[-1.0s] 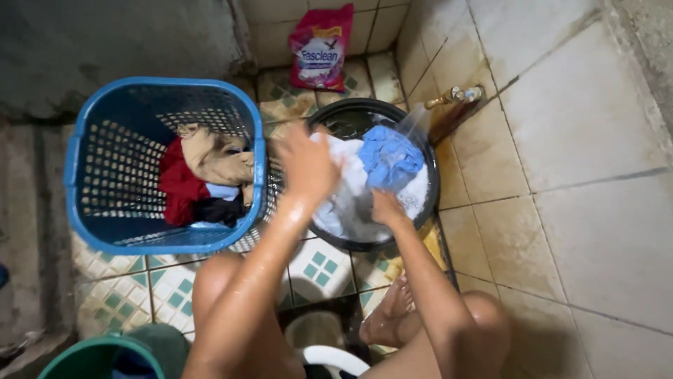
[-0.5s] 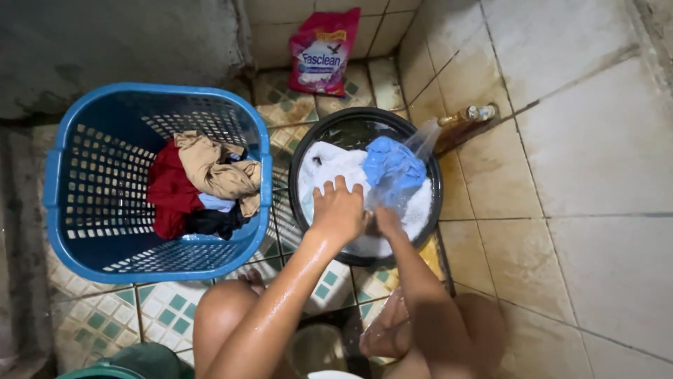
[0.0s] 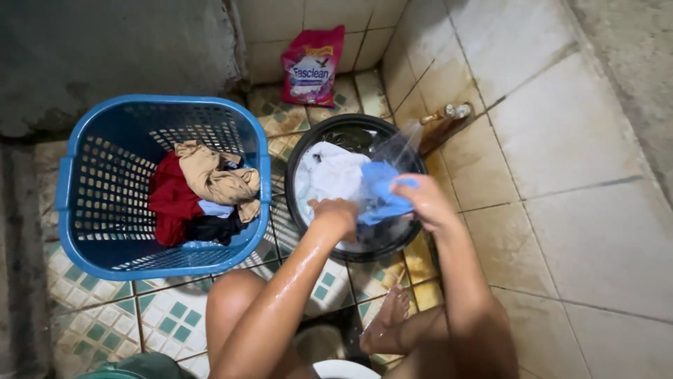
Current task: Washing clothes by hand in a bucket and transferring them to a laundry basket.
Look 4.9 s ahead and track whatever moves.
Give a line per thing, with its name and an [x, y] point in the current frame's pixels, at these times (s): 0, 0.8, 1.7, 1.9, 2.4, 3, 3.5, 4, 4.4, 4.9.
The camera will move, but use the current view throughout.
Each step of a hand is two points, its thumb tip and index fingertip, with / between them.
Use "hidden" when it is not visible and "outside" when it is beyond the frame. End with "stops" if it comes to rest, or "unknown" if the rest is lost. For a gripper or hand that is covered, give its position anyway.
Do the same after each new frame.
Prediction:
light blue shirt: [383, 194] [432, 191] [376, 199] [374, 195] [420, 183] [374, 211] [366, 215] [398, 213] [404, 200] [372, 211]
left hand: [352, 243]/[349, 218] [355, 193]/[357, 186] [395, 203]/[388, 192] [334, 189]/[335, 179] [351, 172]/[357, 159] [351, 206]/[342, 182] [355, 208]/[345, 190] [353, 225]/[356, 191] [347, 188]/[354, 177] [344, 201]/[339, 195]
right hand: [393, 187]/[390, 186] [545, 176]/[542, 179] [377, 207]/[375, 195] [388, 188]/[382, 177] [469, 168]/[473, 152] [344, 229]/[342, 217] [342, 225]/[336, 213] [473, 223]/[441, 203] [462, 168]/[464, 153] [346, 216]/[346, 202]

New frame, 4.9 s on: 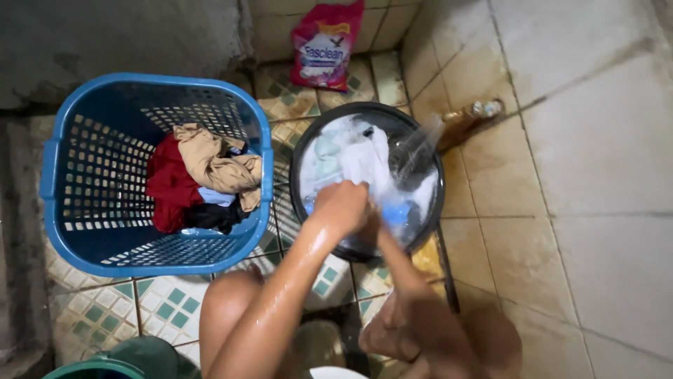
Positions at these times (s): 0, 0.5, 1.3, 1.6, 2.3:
light blue shirt: [391, 214] [414, 212] [468, 210] [435, 203] [377, 211]
left hand: [362, 204]/[358, 197] [369, 205]/[360, 197] [394, 228]/[397, 194] [375, 202]/[365, 179] [351, 242]/[347, 237]
right hand: [360, 212]/[361, 197] [351, 225]/[355, 210] [527, 236]/[534, 246] [500, 167]/[497, 160] [367, 241]/[370, 238]

